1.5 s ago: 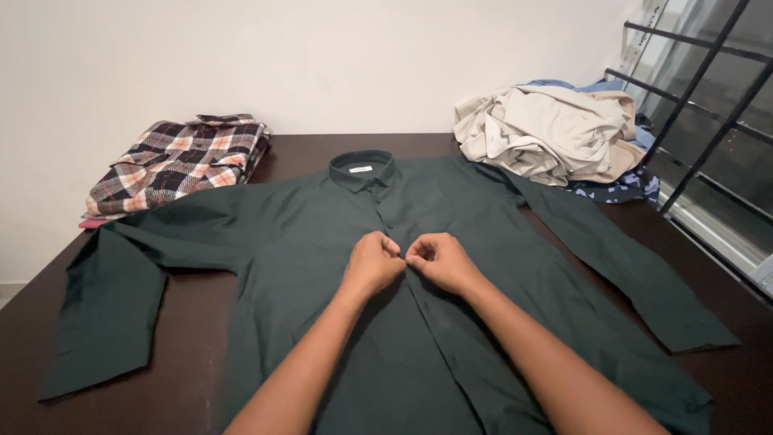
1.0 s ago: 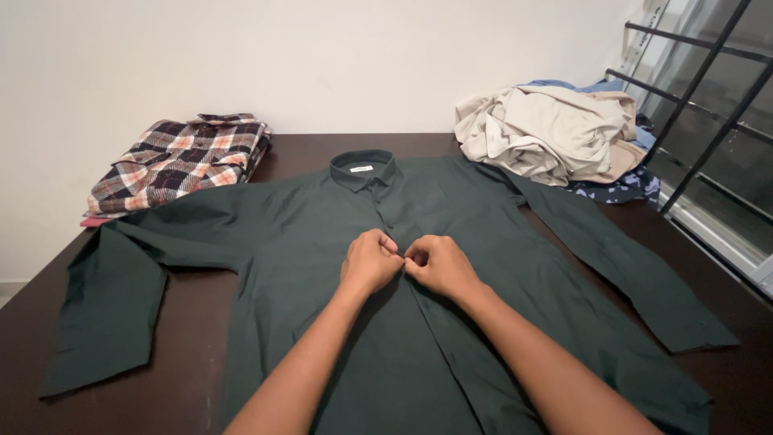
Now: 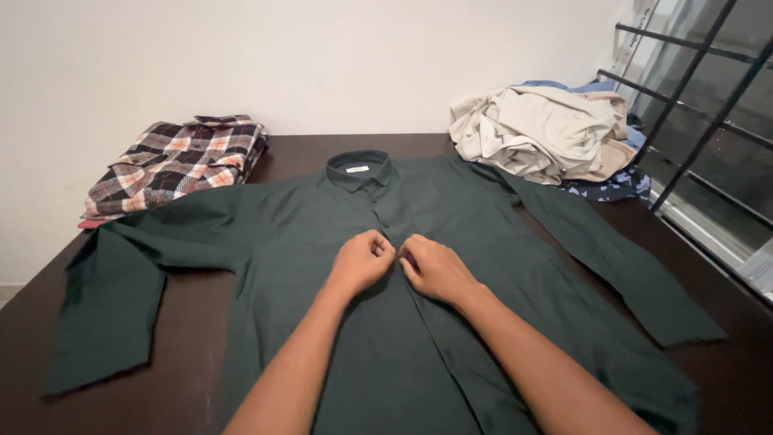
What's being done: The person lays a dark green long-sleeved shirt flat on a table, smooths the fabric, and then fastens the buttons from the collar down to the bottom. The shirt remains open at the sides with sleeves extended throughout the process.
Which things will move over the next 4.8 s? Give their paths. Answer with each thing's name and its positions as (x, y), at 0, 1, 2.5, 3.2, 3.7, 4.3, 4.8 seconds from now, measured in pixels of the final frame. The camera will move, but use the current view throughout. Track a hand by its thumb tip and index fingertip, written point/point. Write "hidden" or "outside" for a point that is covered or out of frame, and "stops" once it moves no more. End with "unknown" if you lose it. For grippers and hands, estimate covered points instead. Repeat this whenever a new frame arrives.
left hand: (390, 252)/(385, 252) (392, 285)/(393, 274) (411, 296)/(407, 288) (409, 291)/(406, 289) (408, 289)/(407, 287) (414, 284)/(403, 290) (409, 288)/(403, 292)
right hand: (404, 260)/(406, 255) (414, 293)/(420, 275) (421, 288)/(424, 286) (421, 290)/(424, 288) (419, 292)/(422, 291) stops

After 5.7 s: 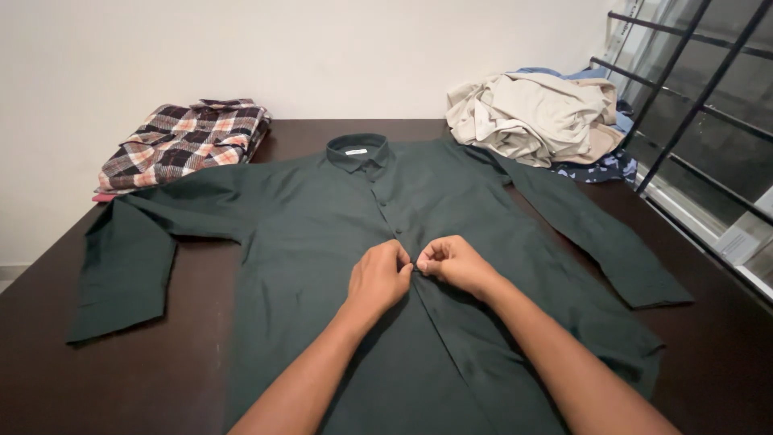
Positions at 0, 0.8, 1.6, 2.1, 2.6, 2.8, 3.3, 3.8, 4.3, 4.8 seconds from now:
dark green long-sleeved shirt: (408, 256) (401, 253) (395, 241) stops
left hand: (410, 265)/(400, 263) (368, 246)/(340, 215) (356, 224)/(332, 199) (399, 250)/(400, 246) (403, 250)/(394, 255) (401, 252)/(394, 256) (405, 256)/(399, 261) (405, 266)/(403, 266) stops
right hand: (421, 266)/(421, 268) (426, 245)/(453, 211) (417, 223)/(444, 195) (404, 279)/(427, 263) (411, 278)/(428, 268) (405, 280)/(424, 269) (411, 277)/(424, 273) (418, 267)/(421, 262) (418, 266)/(418, 260) (421, 265)/(420, 269)

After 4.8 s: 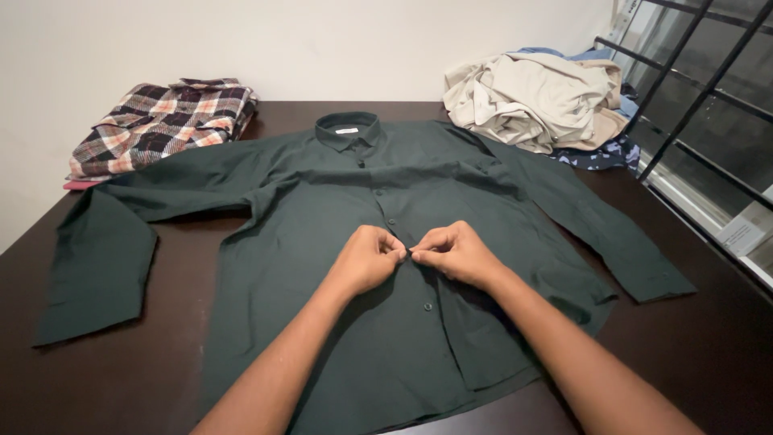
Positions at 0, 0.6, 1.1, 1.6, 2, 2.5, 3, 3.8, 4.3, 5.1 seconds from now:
left hand: (401, 252)/(399, 254) (401, 253)/(403, 259) (403, 254)/(403, 258) (402, 255)/(401, 260) (401, 254)/(403, 259) (401, 253)/(401, 264) (408, 256)/(396, 263) (398, 255)/(389, 259) (401, 282)/(399, 276) (424, 305)/(413, 299)
right hand: (415, 256)/(414, 260) (416, 259)/(416, 262) (418, 255)/(415, 256) (418, 256)/(414, 257) (422, 254)/(412, 256) (414, 257)/(414, 264) (412, 257)/(411, 259) (408, 294)/(444, 292) (410, 298)/(435, 286) (447, 287)/(450, 288)

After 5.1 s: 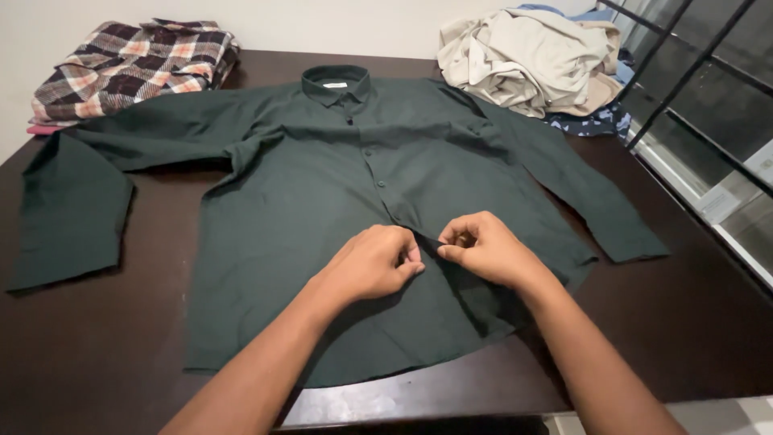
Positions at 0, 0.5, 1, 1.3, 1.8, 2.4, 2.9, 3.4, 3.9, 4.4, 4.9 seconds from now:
dark green long-sleeved shirt: (384, 191) (387, 192) (387, 193) (386, 194) (385, 193) (387, 192) (389, 194) (386, 193) (386, 192) (387, 193) (380, 169)
left hand: (420, 268)/(409, 262) (414, 260)/(413, 266) (415, 259)/(412, 266) (413, 259)/(410, 268) (410, 249)/(409, 262) (416, 261)/(406, 269) (414, 255)/(406, 242) (412, 252)/(400, 244) (348, 206)/(321, 179) (324, 204)/(283, 174) (299, 178)/(269, 175)
right hand: (442, 251)/(446, 252) (430, 261)/(430, 258) (429, 268)/(427, 265) (427, 267)/(424, 264) (429, 262)/(422, 268) (421, 261)/(424, 268) (421, 260)/(422, 264) (432, 248)/(432, 255) (445, 227)/(467, 182) (439, 232)/(451, 191) (433, 210)/(473, 210)

